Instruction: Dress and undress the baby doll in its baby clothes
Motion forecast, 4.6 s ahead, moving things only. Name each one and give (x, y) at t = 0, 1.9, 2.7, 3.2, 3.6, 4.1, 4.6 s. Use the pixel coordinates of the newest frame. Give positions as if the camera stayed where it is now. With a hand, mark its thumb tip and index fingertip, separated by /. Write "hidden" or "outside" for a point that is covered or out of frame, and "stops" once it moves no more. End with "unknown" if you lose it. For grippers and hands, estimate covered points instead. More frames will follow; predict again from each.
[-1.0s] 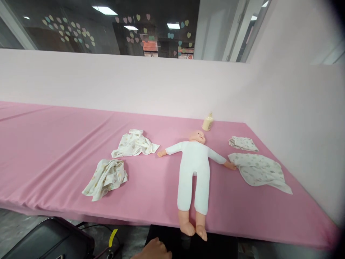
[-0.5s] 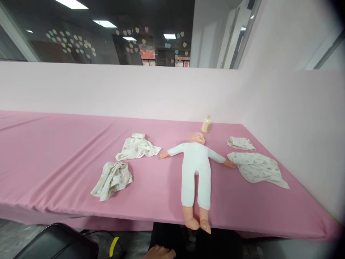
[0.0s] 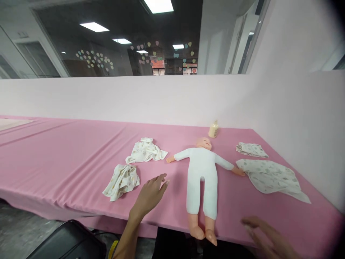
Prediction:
white patterned baby shirt: (271, 177) (226, 179) (206, 194) (186, 186) (195, 177) (202, 183) (195, 165)
right hand: (252, 221)/(246, 213) (253, 155)/(244, 152) (218, 173)/(222, 180) (205, 200)/(209, 178) (207, 182)/(207, 180) (212, 161)/(221, 167) (221, 156)/(216, 151)

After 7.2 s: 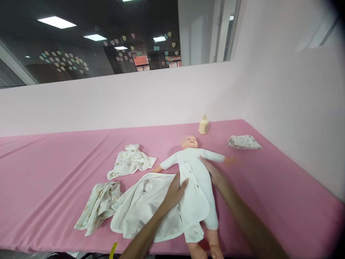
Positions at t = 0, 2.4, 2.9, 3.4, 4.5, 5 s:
white patterned baby shirt: (161, 205) hidden hidden (176, 188) (171, 186) (171, 186)

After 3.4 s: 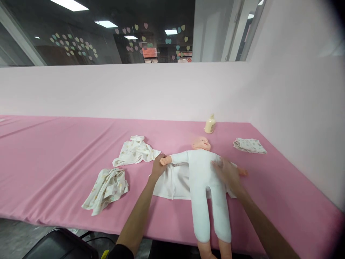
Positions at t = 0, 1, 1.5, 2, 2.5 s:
white patterned baby shirt: (178, 181) (175, 179) (175, 178) (178, 180) (181, 170)
left hand: (167, 160)/(167, 159) (163, 155)/(162, 153) (162, 158)/(163, 156) (173, 157)/(173, 155) (180, 151)/(181, 149)
right hand: (214, 162)/(217, 161) (173, 162)/(175, 156) (171, 164)/(169, 158) unknown

